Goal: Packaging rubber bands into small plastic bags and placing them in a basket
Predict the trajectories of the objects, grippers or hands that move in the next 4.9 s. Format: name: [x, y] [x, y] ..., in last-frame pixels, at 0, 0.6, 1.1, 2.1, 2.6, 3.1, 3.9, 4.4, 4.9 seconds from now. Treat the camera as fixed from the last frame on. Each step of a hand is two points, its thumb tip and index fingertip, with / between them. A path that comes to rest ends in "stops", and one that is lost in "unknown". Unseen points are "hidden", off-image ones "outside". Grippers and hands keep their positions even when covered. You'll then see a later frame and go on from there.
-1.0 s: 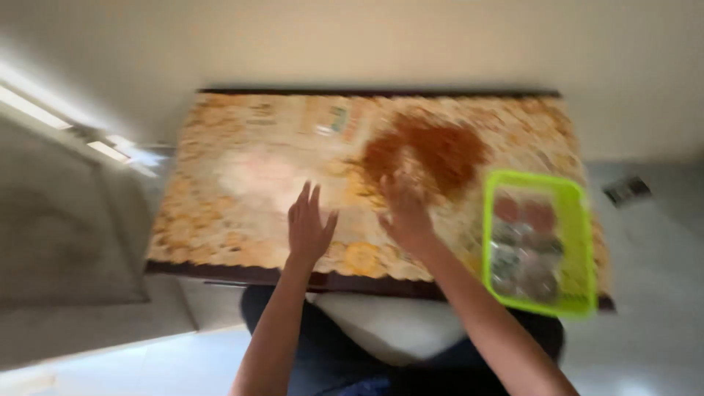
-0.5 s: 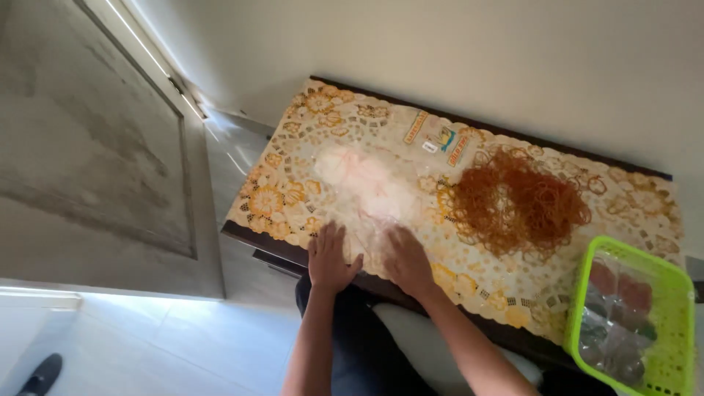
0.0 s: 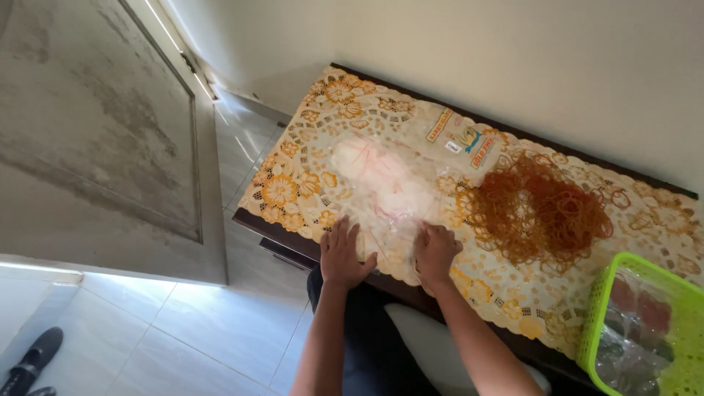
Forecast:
small clear plastic bag: [411, 235] [481, 263] [499, 273] [499, 267] [506, 260] [506, 268] [509, 265] [505, 268] [501, 264]
left hand: [376, 256]/[357, 225] [434, 259]/[440, 234] [493, 284]/[493, 274] [487, 280]/[482, 280] [503, 281]/[498, 274] [497, 279]/[496, 275] [497, 286]/[498, 278] [493, 281]/[492, 279] [484, 275]/[480, 276]
right hand: [422, 233]/[423, 225] [487, 272]/[485, 271] [511, 275]/[506, 276] [502, 274]/[502, 275] [512, 276]/[507, 276] [509, 277]/[505, 275] [511, 278]/[507, 284] [510, 277]/[507, 279] [502, 281]/[506, 283]

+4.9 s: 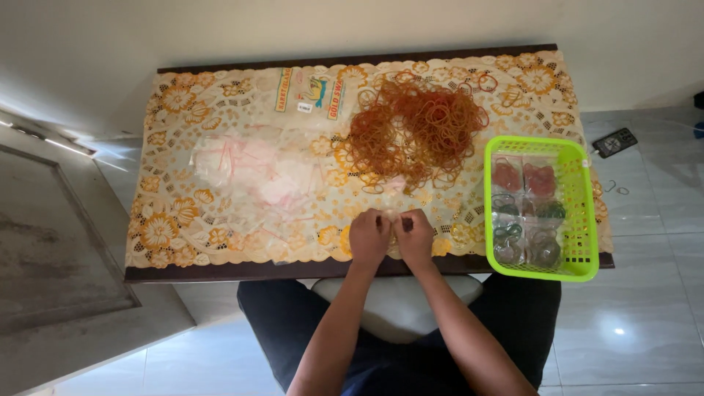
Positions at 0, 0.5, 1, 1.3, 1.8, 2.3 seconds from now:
small clear plastic bag: [393, 200] [395, 200] [394, 201] [395, 201] [388, 220] [388, 218]

